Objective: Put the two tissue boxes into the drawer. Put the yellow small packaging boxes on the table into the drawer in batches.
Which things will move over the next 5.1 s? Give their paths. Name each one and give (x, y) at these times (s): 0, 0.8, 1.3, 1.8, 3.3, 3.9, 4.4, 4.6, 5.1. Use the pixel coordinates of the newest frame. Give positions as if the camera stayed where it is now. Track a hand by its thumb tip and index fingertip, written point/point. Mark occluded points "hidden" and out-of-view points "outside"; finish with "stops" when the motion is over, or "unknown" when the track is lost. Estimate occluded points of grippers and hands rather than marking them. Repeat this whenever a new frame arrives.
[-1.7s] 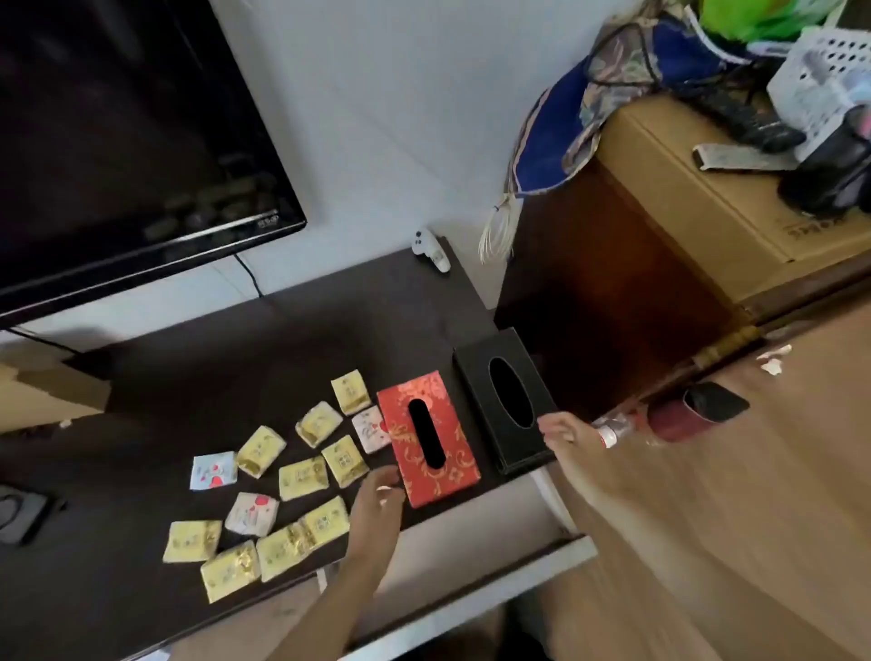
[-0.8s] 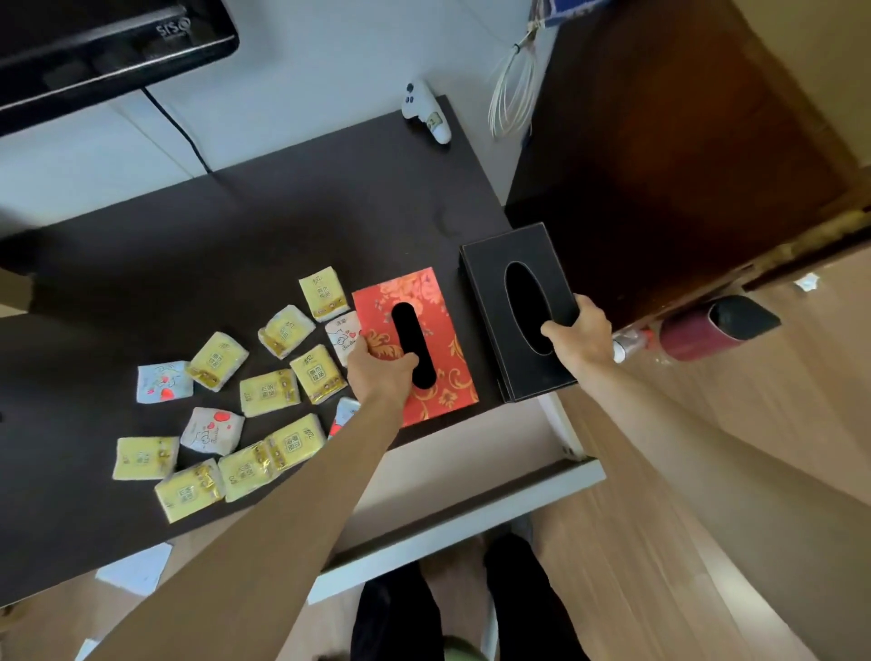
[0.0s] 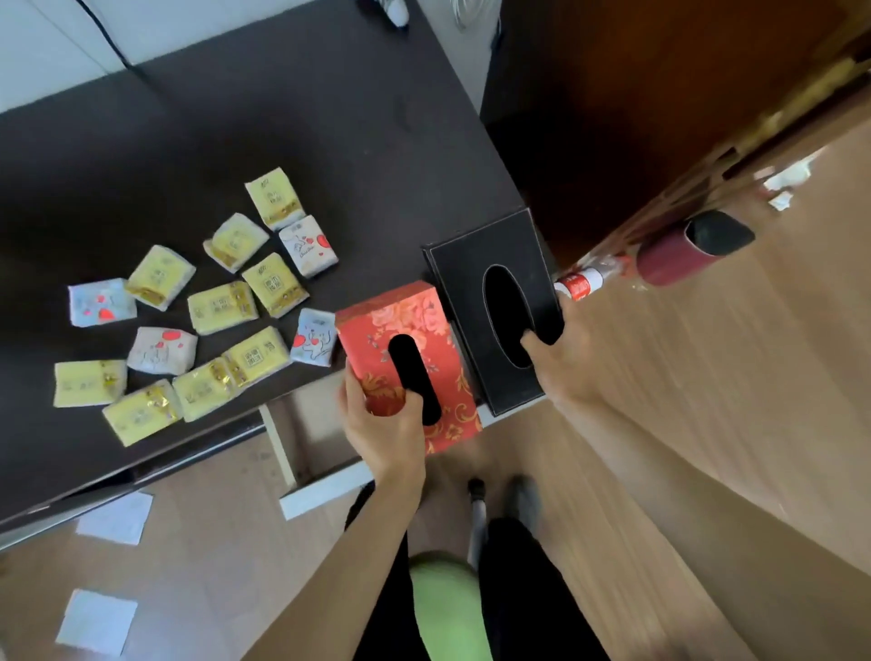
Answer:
red floral tissue box: (410, 371) (449, 441) (441, 432) (447, 439) (459, 450) (429, 486) stops
black leather tissue box: (501, 313) (532, 389) (507, 387) (506, 392) (526, 391) (502, 417) stops
yellow tissue packet: (205, 388) (205, 388) (205, 388) (205, 388) (205, 388) (205, 388) (212, 383) (219, 376) (230, 381)
left hand: (411, 388)/(357, 357) (446, 456)/(397, 429) (435, 443)/(399, 422) (426, 411)/(389, 363) (447, 394)/(452, 365) (292, 415)/(301, 410) (215, 412)/(195, 374) (215, 403)/(205, 377) (228, 402)/(211, 371)
right hand: (530, 337)/(535, 295) (555, 406)/(560, 382) (530, 400)/(544, 364) (513, 395)/(506, 371) (524, 375)/(525, 329) (374, 353)/(361, 349) (262, 380)/(240, 355) (266, 381)/(244, 362) (261, 371)/(244, 334)

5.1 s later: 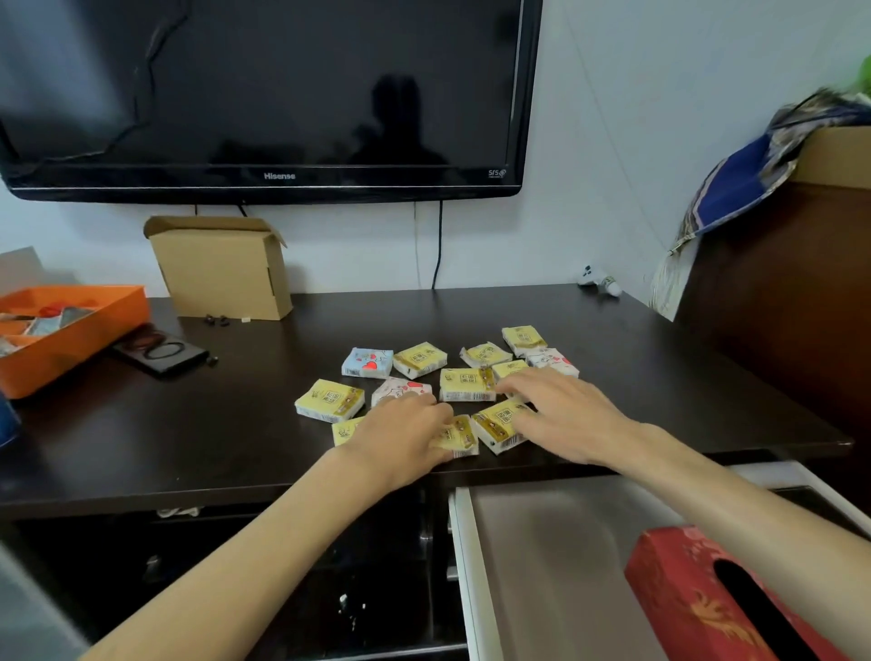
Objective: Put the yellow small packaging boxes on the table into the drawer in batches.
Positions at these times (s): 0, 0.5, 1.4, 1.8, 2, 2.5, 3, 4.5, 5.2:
yellow tissue packet: (499, 424) (512, 425) (601, 519) (609, 579) (608, 589) (610, 587) stops
yellow tissue packet: (456, 436) (459, 443) (543, 513) (563, 586) (552, 591) (564, 588) stops
yellow tissue packet: (512, 369) (512, 369) (512, 369) (512, 369) (512, 369) (512, 369) (512, 369) (515, 384) (532, 379)
yellow tissue packet: (467, 383) (467, 383) (467, 383) (467, 383) (467, 383) (467, 383) (467, 383) (483, 390) (487, 392)
left hand: (456, 445)/(451, 412) (427, 428)/(459, 433) (572, 560)/(552, 480) (583, 627)/(568, 521) (572, 638)/(540, 559) (580, 635)/(552, 574) (581, 635)/(556, 569) (494, 400)/(472, 374) (490, 418)/(481, 361)
right hand: (514, 410)/(496, 388) (507, 454)/(491, 393) (603, 564)/(587, 489) (608, 629)/(580, 525) (627, 633)/(625, 571) (629, 626)/(611, 572) (626, 627)/(618, 576) (515, 408)/(518, 383) (527, 412)/(527, 343)

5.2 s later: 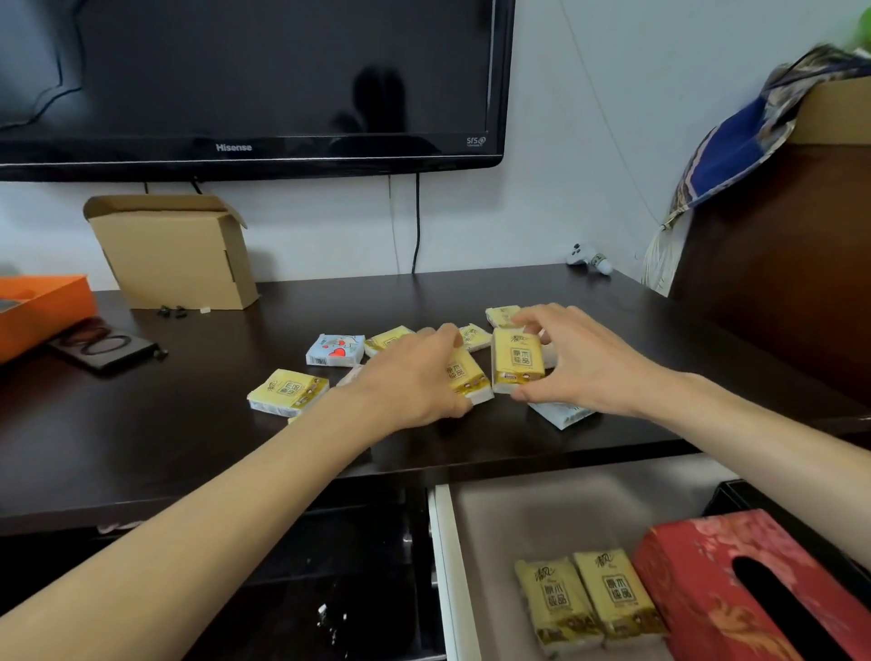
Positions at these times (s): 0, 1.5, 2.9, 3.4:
yellow tissue packet: (517, 358) outside outside outside
yellow tissue packet: (467, 375) outside outside outside
yellow tissue packet: (320, 427) (320, 427) hidden (339, 424)
left hand: (470, 404)/(459, 341) outside/(600, 657) (413, 457)/(408, 448) (368, 426)/(314, 403)
right hand: (512, 396)/(511, 318) outside/(630, 636) (530, 435)/(518, 445) (401, 348)/(388, 348)

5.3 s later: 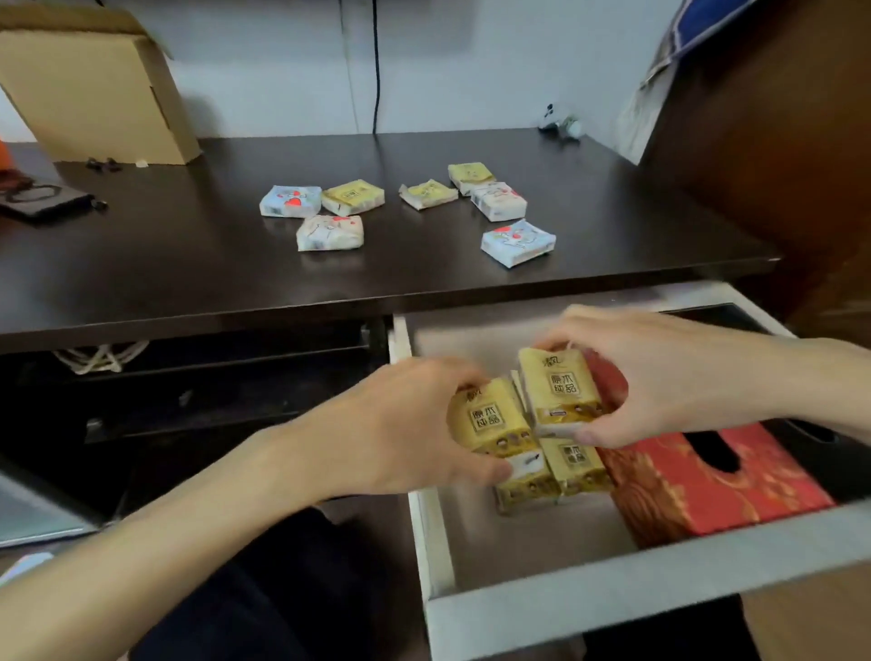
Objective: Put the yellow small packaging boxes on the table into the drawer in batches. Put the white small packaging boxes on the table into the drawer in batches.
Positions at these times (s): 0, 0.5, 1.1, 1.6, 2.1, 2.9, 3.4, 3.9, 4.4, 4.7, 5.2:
yellow tissue packet: (493, 423) (558, 511) (549, 526) (544, 533) (536, 522) stops
yellow tissue packet: (559, 388) (584, 449) (613, 519) (598, 519) stops
yellow tissue packet: (471, 176) (471, 176) (471, 176) (471, 176) (471, 176) (471, 176) (465, 173) (469, 137) (446, 226) (456, 226) (454, 199)
yellow tissue packet: (427, 194) (427, 194) (427, 194) (427, 194) (427, 194) (427, 194) (432, 191) (429, 182) (422, 232) (419, 240) (419, 233)
left hand: (517, 473)/(496, 401) (593, 555)/(560, 494) (576, 532)/(539, 501) (549, 534)/(539, 483) (525, 458)/(496, 396) (469, 212)/(460, 212) (426, 200)/(414, 182) (430, 191)/(415, 169) (447, 249)/(400, 226) (422, 257)/(418, 229) (426, 252)/(419, 214)

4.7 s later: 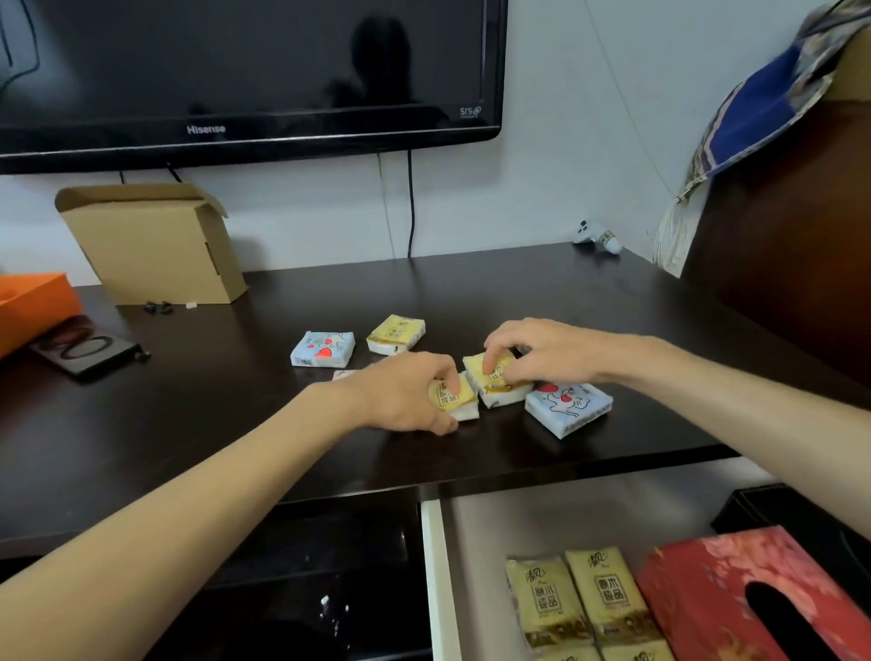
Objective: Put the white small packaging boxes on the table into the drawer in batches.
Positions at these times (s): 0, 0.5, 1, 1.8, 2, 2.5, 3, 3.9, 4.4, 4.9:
yellow tissue packet: (495, 379) (493, 352) (611, 479) (610, 578) stops
yellow tissue packet: (455, 397) (455, 391) (543, 538) (553, 590) (552, 590) stops
yellow tissue packet: (396, 334) (396, 334) (396, 334) (396, 334) (396, 334) (396, 334) (395, 334) (421, 334) (539, 447) outside
pale blue cartoon tissue packet: (323, 349) (323, 349) (323, 349) (323, 349) (323, 349) (323, 349) (331, 348) (367, 330) (466, 443) outside
left hand: (459, 425)/(454, 386) (462, 421)/(454, 373) (572, 599)/(552, 515) (577, 655)/(569, 548) (580, 657)/(570, 552) (526, 490)/(510, 474) (336, 345)/(313, 327) (372, 355)/(367, 300) (492, 498)/(481, 435) outside
right hand: (500, 379)/(485, 379) (500, 383)/(488, 347) (614, 535)/(608, 463) (615, 633)/(584, 541) (615, 635)/(581, 541) (574, 432)/(570, 447) (389, 347)/(392, 315) (434, 364)/(415, 315) (551, 502)/(536, 437) outside

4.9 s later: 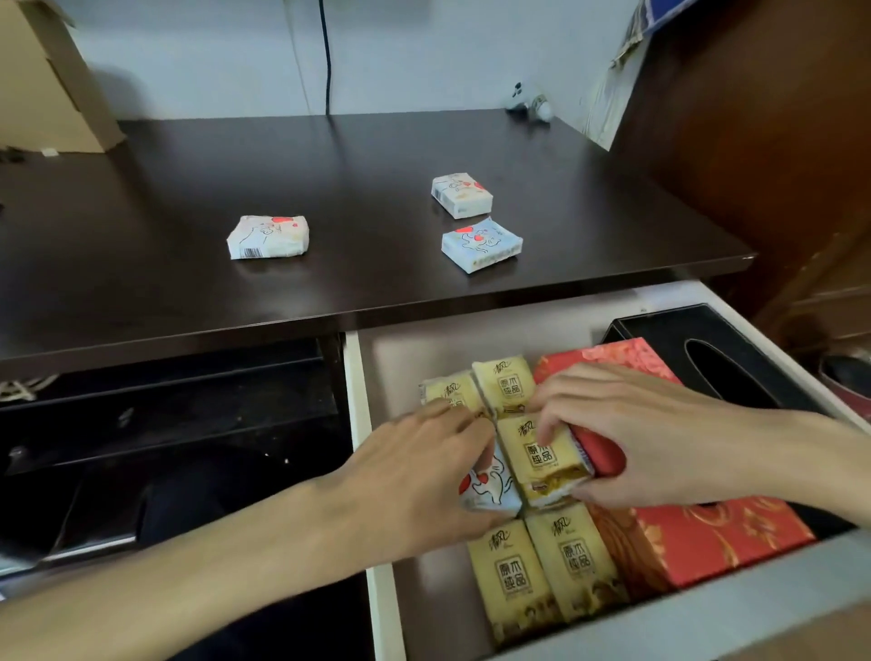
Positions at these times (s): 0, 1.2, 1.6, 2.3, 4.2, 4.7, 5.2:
pale blue cartoon tissue packet: (489, 481) (491, 459) stops
pale blue cartoon tissue packet: (480, 244) (480, 244) (485, 239) (408, 251) (533, 578) (516, 552) (518, 574)
white cartoon tissue packet: (461, 194) (461, 194) (458, 192) (488, 231) (593, 555) (587, 527) (589, 556)
left hand: (516, 516)/(484, 462) (428, 272)/(414, 263) (482, 257)/(461, 230) (429, 275)/(404, 199) (576, 598)/(552, 559) (563, 576)/(554, 540) (496, 469)/(445, 424)
right hand: (557, 474)/(524, 429) (517, 221)/(496, 222) (447, 190)/(464, 175) (482, 260)/(470, 206) (589, 535)/(573, 535) (585, 520)/(572, 498) (510, 377)/(501, 357)

